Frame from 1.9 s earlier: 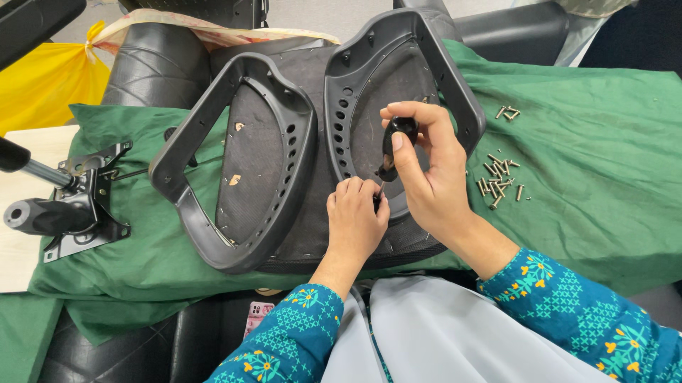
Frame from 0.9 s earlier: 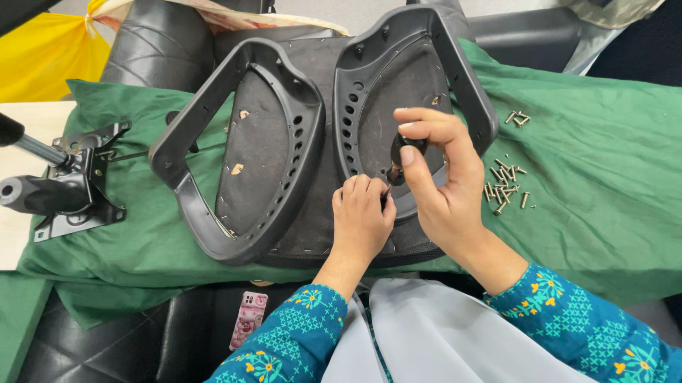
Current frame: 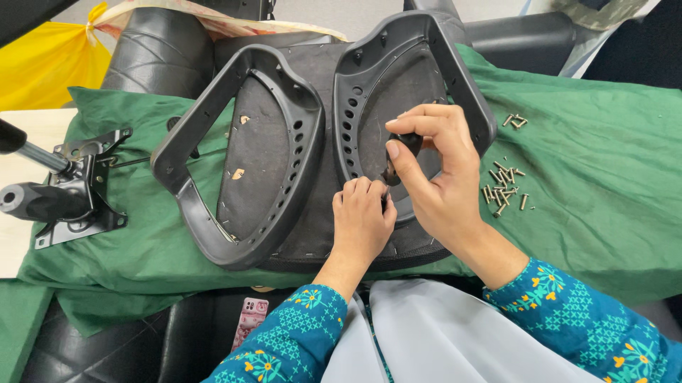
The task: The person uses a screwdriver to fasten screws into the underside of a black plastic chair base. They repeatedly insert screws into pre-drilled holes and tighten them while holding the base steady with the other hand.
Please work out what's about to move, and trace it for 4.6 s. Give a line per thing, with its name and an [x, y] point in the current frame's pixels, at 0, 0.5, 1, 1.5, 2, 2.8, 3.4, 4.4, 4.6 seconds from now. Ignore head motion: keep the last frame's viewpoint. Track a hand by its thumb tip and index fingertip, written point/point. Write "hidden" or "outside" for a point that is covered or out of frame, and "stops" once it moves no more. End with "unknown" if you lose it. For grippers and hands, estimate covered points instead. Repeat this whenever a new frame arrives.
black-handled screwdriver: [399, 160] [397, 163] [396, 159] [395, 152] [403, 143] [401, 149] [404, 153] stops
right hand: [391, 144]/[396, 126] [382, 149]/[395, 133] [391, 139]/[397, 127] [399, 128]/[386, 113] [406, 125]/[398, 106] [400, 139]/[397, 103] [409, 131]/[403, 110] [384, 146]/[395, 127] [397, 139]/[400, 114]

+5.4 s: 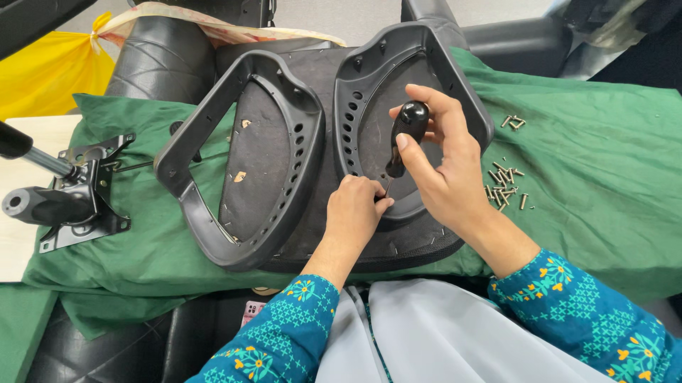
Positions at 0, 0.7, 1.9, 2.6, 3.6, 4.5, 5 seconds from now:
black-handled screwdriver: [403, 144] [466, 152] [449, 148] [444, 157] [459, 145] [450, 140] [430, 148]
left hand: [391, 202]/[381, 198] [385, 201]/[382, 200] [396, 184]/[389, 184] [376, 128]/[369, 117] [399, 201]/[394, 179] [395, 201]/[395, 183] [393, 200]/[389, 190]
right hand: [400, 137]/[411, 89] [506, 141]/[505, 148] [484, 142]/[472, 150] [471, 150]/[463, 156] [460, 122]/[493, 111] [441, 124]/[472, 101] [428, 123]/[434, 115]

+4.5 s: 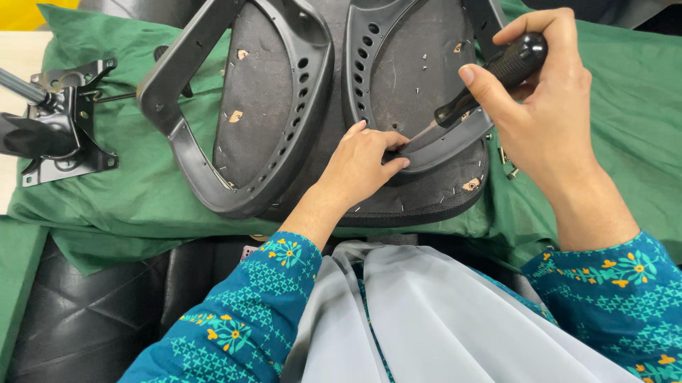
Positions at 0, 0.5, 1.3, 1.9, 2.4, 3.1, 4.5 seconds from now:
black-handled screwdriver: [477, 93] [453, 100] [441, 94] [429, 96] [410, 110] [426, 105] [423, 99]
left hand: [404, 163]/[405, 142] [402, 162]/[398, 151] [399, 172]/[387, 163] [392, 171]/[391, 162] [394, 173]/[384, 170] [396, 175]/[386, 170] [397, 166]/[390, 162]
right hand: [470, 72]/[513, 43] [456, 68]/[462, 60] [440, 76]/[463, 33] [446, 68]/[441, 37] [411, 86]/[410, 62] [427, 74]/[429, 53] [429, 76]/[426, 53]

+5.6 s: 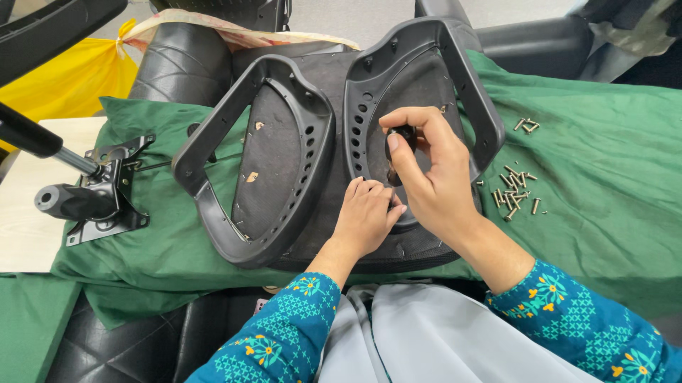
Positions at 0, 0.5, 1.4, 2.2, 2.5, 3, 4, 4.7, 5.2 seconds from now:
black-handled screwdriver: [399, 157] [402, 159] [411, 155] [407, 159] [407, 159] [405, 156] [411, 153] [413, 146] [408, 145]
left hand: [403, 209]/[393, 205] [398, 204]/[392, 198] [398, 206]/[394, 202] [420, 225]/[393, 207] [420, 224]/[396, 205] [419, 226]/[396, 206] [418, 224]/[387, 198] [409, 231]/[389, 198] [407, 230]/[390, 198]
right hand: [394, 139]/[388, 123] [393, 141]/[391, 121] [419, 131]/[407, 112] [397, 149]/[408, 128] [399, 134]/[403, 119] [401, 138]/[402, 118] [408, 140]/[416, 118] [403, 125]/[416, 103] [395, 125]/[405, 104]

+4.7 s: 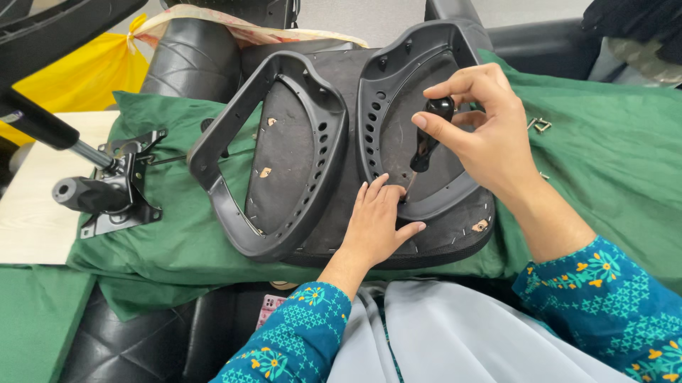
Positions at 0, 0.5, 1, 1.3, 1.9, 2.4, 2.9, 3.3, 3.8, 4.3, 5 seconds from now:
black-handled screwdriver: [427, 140] [422, 140] [417, 143] [421, 142] [432, 139] [420, 152] [421, 154] [424, 153] [418, 151] [429, 160] [431, 145]
left hand: [422, 227]/[401, 195] [420, 226]/[402, 194] [415, 212]/[405, 197] [409, 206]/[402, 202] [412, 207]/[400, 202] [407, 202]/[396, 199] [401, 205]/[397, 199] [403, 206]/[398, 200] [411, 208]/[401, 199] [422, 217]/[403, 200] [406, 204]/[403, 195]
right hand: [418, 120]/[430, 97] [409, 120]/[419, 99] [410, 124]/[409, 101] [420, 121]/[416, 102] [429, 114]/[431, 92] [415, 130]/[422, 117] [436, 137]/[428, 124] [428, 133]/[431, 123] [418, 146]/[409, 126] [412, 153]/[418, 134] [418, 149]/[421, 123]

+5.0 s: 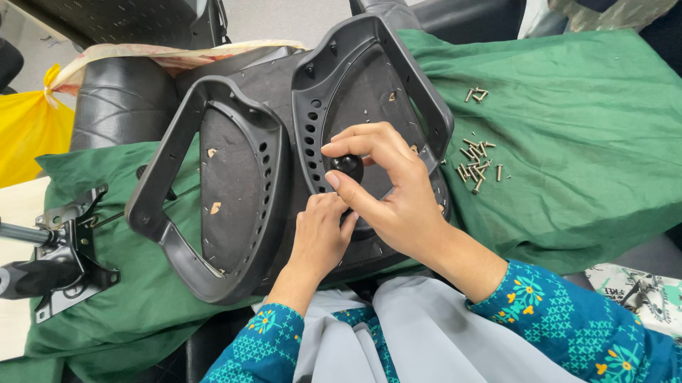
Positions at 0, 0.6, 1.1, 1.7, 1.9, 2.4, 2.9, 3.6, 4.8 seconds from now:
right hand: [334, 178]/[331, 151] [337, 171]/[325, 146] [325, 179]/[320, 154] [324, 178]/[323, 159] [345, 166]/[330, 146] [335, 169]/[329, 151] [313, 160]/[316, 142] [314, 167]/[317, 150] [329, 149]/[331, 135]

